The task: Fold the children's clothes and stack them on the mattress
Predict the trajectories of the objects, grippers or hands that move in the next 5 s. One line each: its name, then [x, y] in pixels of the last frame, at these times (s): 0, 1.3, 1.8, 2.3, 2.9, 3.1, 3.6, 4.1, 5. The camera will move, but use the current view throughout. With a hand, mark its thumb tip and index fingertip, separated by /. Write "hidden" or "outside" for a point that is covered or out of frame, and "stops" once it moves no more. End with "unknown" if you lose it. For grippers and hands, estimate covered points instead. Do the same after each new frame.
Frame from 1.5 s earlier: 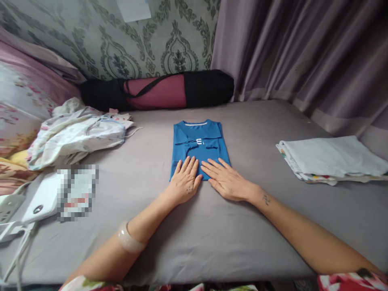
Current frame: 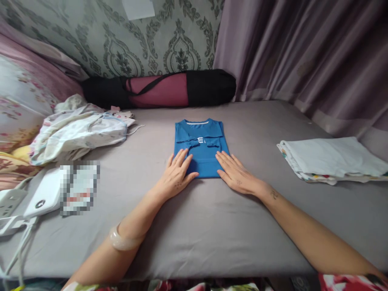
blue child's shirt: [201, 148] [202, 147] [205, 175] [204, 162] stops
left hand: [196, 174]/[192, 157] [172, 172]/[190, 162] [169, 198]/[184, 198] [177, 149]/[177, 154] [179, 148]/[177, 149] [180, 147]/[177, 150] [179, 153]/[173, 155] [176, 172]/[175, 162] [202, 156]/[199, 146]
right hand: [218, 172]/[214, 155] [236, 168]/[214, 160] [249, 202]/[231, 200] [229, 149]/[226, 154] [226, 148]/[228, 149] [226, 148]/[229, 149] [228, 149]/[229, 150] [226, 152]/[229, 150] [205, 158]/[201, 146]

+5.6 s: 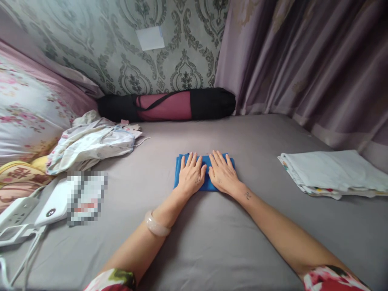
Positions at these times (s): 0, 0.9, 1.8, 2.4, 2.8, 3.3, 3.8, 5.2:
blue child's shirt: [206, 171] [206, 171] [206, 171] [206, 171] [206, 171] [206, 171] [205, 173] [214, 153]
left hand: [205, 167]/[201, 157] [198, 164]/[188, 155] [192, 167]/[188, 158] [182, 162]/[183, 157] [186, 164]/[185, 156] [197, 173]/[195, 161] [190, 160]/[187, 155] [193, 142]/[191, 134]
right hand: [211, 168]/[210, 155] [216, 164]/[219, 154] [218, 167]/[219, 156] [186, 170]/[189, 158] [190, 169]/[194, 157] [210, 166]/[214, 156] [218, 160]/[219, 154] [240, 146]/[235, 143]

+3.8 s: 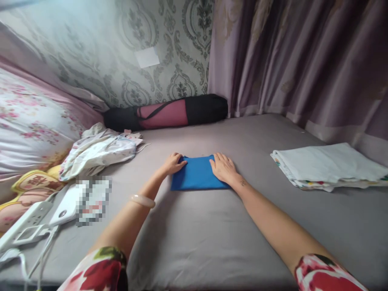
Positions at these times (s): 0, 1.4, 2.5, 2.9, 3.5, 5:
blue child's shirt: [199, 173] [202, 152] [202, 169] stops
left hand: [186, 162]/[184, 157] [183, 144]/[182, 137] [184, 170]/[185, 173] [202, 171]/[199, 159] [203, 185]/[199, 161] [195, 162]/[193, 154]
right hand: [211, 160]/[213, 155] [225, 145]/[222, 142] [214, 165]/[211, 167] [203, 167]/[203, 156] [203, 170]/[202, 158] [207, 161]/[209, 151]

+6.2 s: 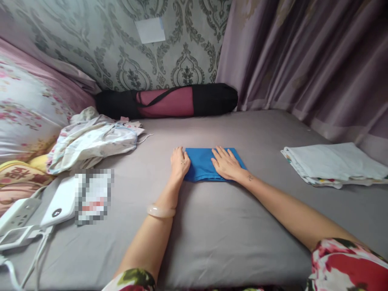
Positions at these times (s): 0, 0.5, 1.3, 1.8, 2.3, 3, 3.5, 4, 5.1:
blue child's shirt: [209, 164] [209, 164] [213, 165] [215, 166] [220, 168] [327, 156] outside [386, 161] [348, 152]
left hand: [185, 153]/[183, 148] [175, 153]/[175, 145] [179, 154]/[180, 154] [192, 159]/[186, 166] [197, 160]/[192, 162] [269, 134]/[265, 123] [325, 152]/[328, 136] [319, 163]/[313, 151] [312, 178]/[298, 161]
right hand: [213, 160]/[213, 151] [199, 157]/[202, 148] [186, 160]/[186, 151] [241, 157]/[243, 164] [232, 164]/[233, 164] [312, 162]/[308, 145] unknown

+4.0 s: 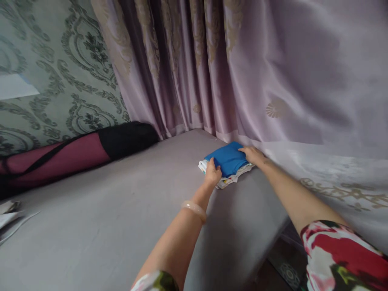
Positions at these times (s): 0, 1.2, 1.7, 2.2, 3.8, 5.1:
blue child's shirt: [229, 158] [184, 170] stops
white baby top with blue trim: [6, 221] [6, 221] [6, 221] [6, 221] outside [103, 232]
left hand: [219, 165]/[215, 156] [216, 182]/[209, 169] [139, 200]/[140, 201] [94, 215]/[95, 219] outside [45, 201]/[56, 210]

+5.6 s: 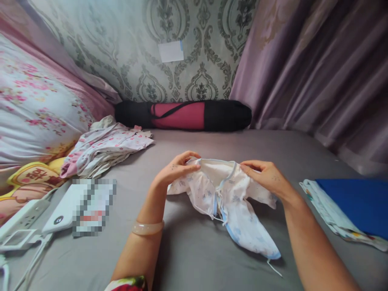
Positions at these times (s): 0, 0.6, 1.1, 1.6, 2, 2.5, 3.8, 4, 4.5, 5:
white baby top with blue trim: [224, 198] [225, 199] [223, 196] [226, 182] [218, 164] [223, 160] [217, 159] [218, 157] [219, 178] [215, 225]
left hand: [201, 165]/[202, 159] [202, 162]/[200, 162] [202, 156]/[199, 156] [198, 150]/[191, 149] [184, 132]/[177, 131] [188, 146]/[187, 143] [194, 130]/[187, 132] [193, 128]/[185, 130] [160, 147]/[163, 138] [191, 170]/[185, 175]
right hand: [242, 167]/[238, 166] [244, 169]/[244, 171] [244, 172]/[242, 173] [268, 154]/[259, 154] [274, 136]/[268, 139] [278, 160]/[266, 157] [261, 131]/[255, 133] [256, 123]/[253, 127] [306, 155]/[283, 146] [240, 173]/[243, 176]

